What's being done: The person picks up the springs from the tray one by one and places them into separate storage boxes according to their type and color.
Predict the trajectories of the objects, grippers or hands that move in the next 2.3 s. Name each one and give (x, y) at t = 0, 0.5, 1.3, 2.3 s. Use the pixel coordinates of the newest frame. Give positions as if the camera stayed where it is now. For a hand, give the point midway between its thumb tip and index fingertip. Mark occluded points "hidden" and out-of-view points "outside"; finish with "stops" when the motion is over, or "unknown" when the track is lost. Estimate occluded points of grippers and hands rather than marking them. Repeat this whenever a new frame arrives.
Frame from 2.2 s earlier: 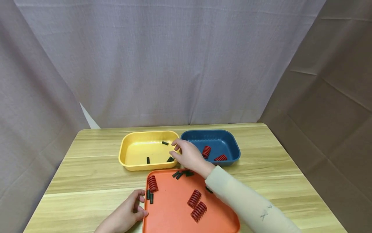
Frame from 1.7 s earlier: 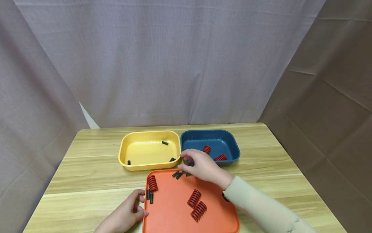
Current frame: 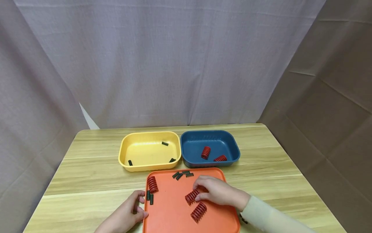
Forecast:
red coil spring: (192, 197) (193, 197) (196, 175) (216, 144)
right hand: (200, 194) (199, 195) (203, 175) (223, 146)

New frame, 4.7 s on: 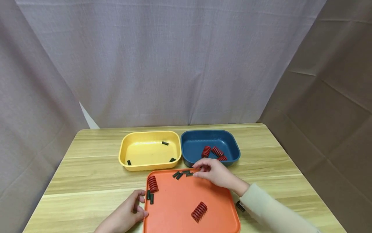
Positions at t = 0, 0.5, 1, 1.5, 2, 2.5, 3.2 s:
small black spring: (189, 175) (189, 175) (190, 176) (194, 182) (194, 182) (194, 182) (184, 175)
right hand: (200, 171) (195, 179) (194, 180) (200, 182) (200, 182) (200, 182) (190, 175)

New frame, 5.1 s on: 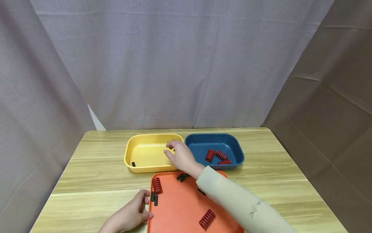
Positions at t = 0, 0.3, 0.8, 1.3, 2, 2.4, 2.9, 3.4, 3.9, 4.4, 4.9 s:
red coil spring: (208, 219) (208, 219) (208, 219) (208, 219) (214, 224) (215, 224) (212, 223) (208, 217) (204, 190) (203, 164) (203, 152)
right hand: (172, 149) (174, 152) (185, 171) (203, 196) (220, 221) (222, 226) (220, 224) (215, 218) (211, 194) (209, 166) (207, 155)

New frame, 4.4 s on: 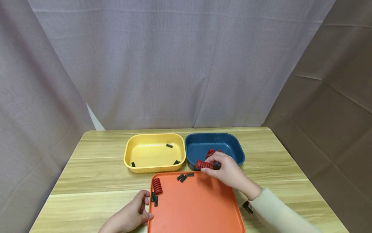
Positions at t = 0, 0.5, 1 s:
red coil spring: (204, 166) (204, 153) (200, 151)
right hand: (210, 167) (207, 155) (206, 153)

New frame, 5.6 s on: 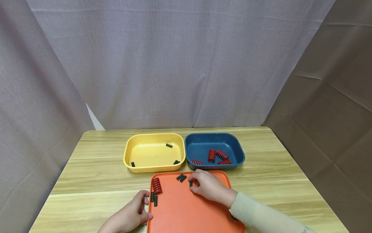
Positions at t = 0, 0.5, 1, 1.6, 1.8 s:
small black spring: (191, 184) (187, 182) (180, 170) (172, 153) (170, 151)
right hand: (196, 184) (191, 182) (184, 171) (176, 153) (175, 151)

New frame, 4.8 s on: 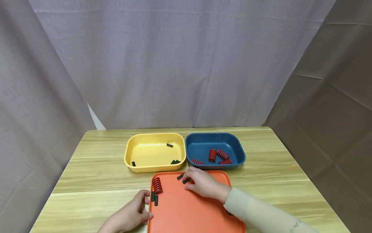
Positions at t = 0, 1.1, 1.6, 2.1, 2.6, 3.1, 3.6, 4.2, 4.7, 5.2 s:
small black spring: (186, 181) (180, 181) (175, 166) (170, 152) (168, 149) (167, 148) (164, 163) stops
right hand: (190, 183) (186, 181) (181, 168) (176, 153) (173, 150) (173, 150) (173, 149) (168, 166) (165, 181) (164, 184)

